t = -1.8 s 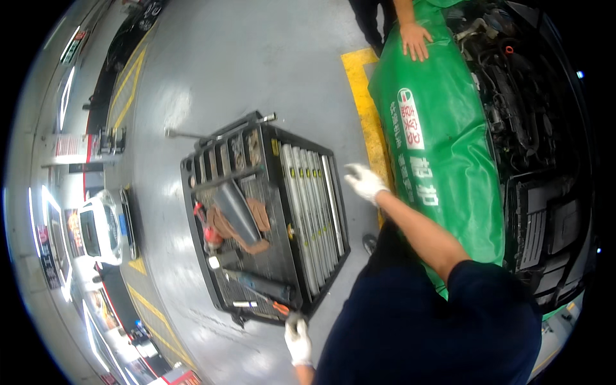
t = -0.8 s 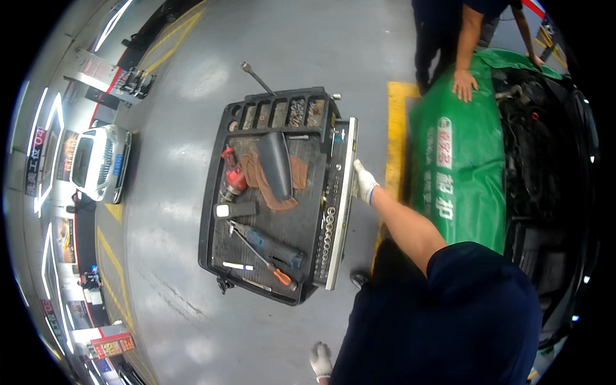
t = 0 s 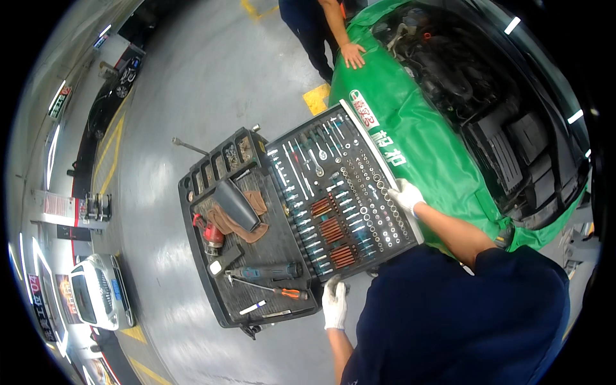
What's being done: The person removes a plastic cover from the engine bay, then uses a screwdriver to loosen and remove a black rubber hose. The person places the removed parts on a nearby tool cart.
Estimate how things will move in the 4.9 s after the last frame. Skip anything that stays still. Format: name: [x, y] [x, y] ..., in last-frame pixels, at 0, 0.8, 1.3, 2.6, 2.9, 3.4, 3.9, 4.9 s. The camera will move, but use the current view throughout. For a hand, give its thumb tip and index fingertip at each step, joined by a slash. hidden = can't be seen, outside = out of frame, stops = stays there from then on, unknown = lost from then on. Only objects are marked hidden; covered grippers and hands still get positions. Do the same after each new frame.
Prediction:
long steel socket extension bar: [295, 171] [295, 160] [295, 152] [408, 196] [407, 197] [406, 198] [405, 199] [407, 207]
left hand: [340, 284]/[338, 278] [375, 261]/[358, 248] [363, 250]/[351, 238] [370, 251]/[366, 248] [356, 254]/[351, 251] [349, 256]/[342, 252] [367, 232]/[361, 228] [377, 237]/[372, 236]
right hand: [388, 190]/[397, 180] [278, 158]/[280, 155] [289, 134]/[294, 137] [397, 201]/[405, 194] [400, 199]/[405, 190] [391, 194]/[398, 185] [395, 203]/[403, 198] [395, 208]/[402, 205]

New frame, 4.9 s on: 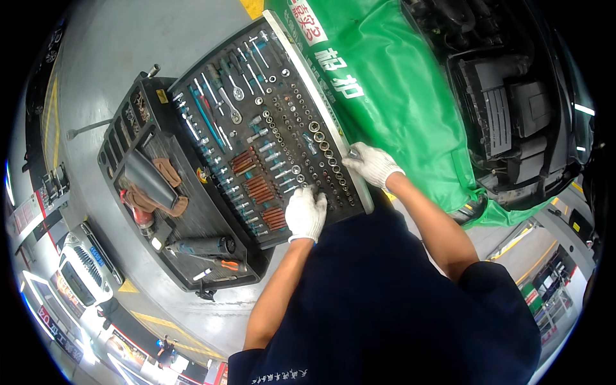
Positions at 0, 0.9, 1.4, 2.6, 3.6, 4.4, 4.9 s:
long steel socket extension bar: [360, 157] [384, 187] [386, 198] [448, 197] [453, 207] [422, 196] [395, 187]
left hand: [320, 194]/[314, 190] [328, 197]/[322, 189] [324, 197]/[320, 187] [302, 172]/[281, 150] [357, 189]/[347, 164] [281, 225]/[272, 218] [276, 197]/[271, 199]
right hand: [343, 161]/[353, 151] [347, 171]/[359, 154] [351, 179]/[362, 162] [447, 177]/[440, 185] [447, 177]/[445, 182] [346, 187]/[361, 161] [350, 176]/[363, 161]

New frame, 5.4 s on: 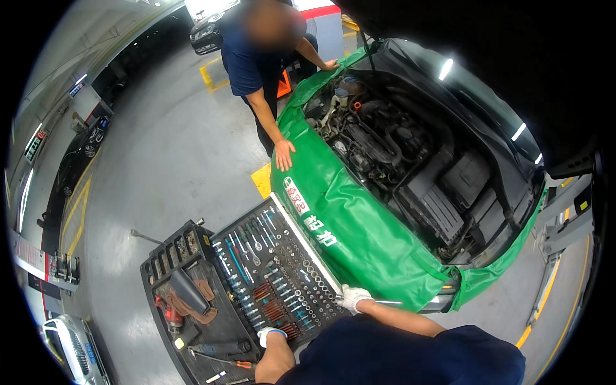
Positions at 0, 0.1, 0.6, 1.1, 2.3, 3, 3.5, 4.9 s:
long steel socket extension bar: [372, 300] [372, 300] [325, 251] [314, 303] [207, 382] outside [179, 371] [187, 354]
blue cordless ratchet wrench: [221, 347] [221, 347] [221, 347] [221, 347] [216, 348] [231, 380] [233, 373] [248, 335]
small socket bit: hidden hidden hidden [305, 313] outside hidden hidden hidden
left hand: [271, 323]/[278, 325] [265, 319]/[274, 320] [291, 307]/[291, 294] [309, 317]/[303, 308] [229, 384]/[235, 378] [189, 379]/[189, 374] [190, 364]/[189, 360] [194, 360]/[200, 353]
right hand: [335, 302]/[346, 292] [334, 303]/[344, 293] [320, 246]/[314, 255] [360, 214]/[323, 246] [233, 348]/[225, 327] [240, 384]/[249, 383] [230, 379]/outside [268, 363]/[265, 332]

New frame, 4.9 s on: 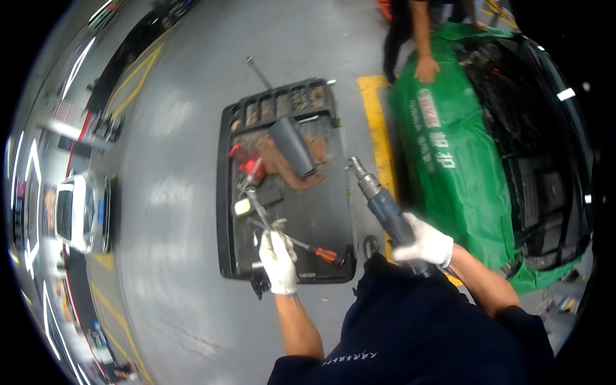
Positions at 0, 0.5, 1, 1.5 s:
long steel socket extension bar: [265, 221] [393, 194] [475, 263] hidden
blue cordless ratchet wrench: [387, 212] [447, 221] [496, 283] [505, 308]
left hand: [273, 231]/[283, 224] [382, 209]/[384, 204] [479, 260]/[464, 280] [536, 280]/[531, 285]
right hand: [390, 256]/[392, 218] [449, 273]/[472, 226] [502, 323]/[527, 290] [504, 339]/[523, 315]

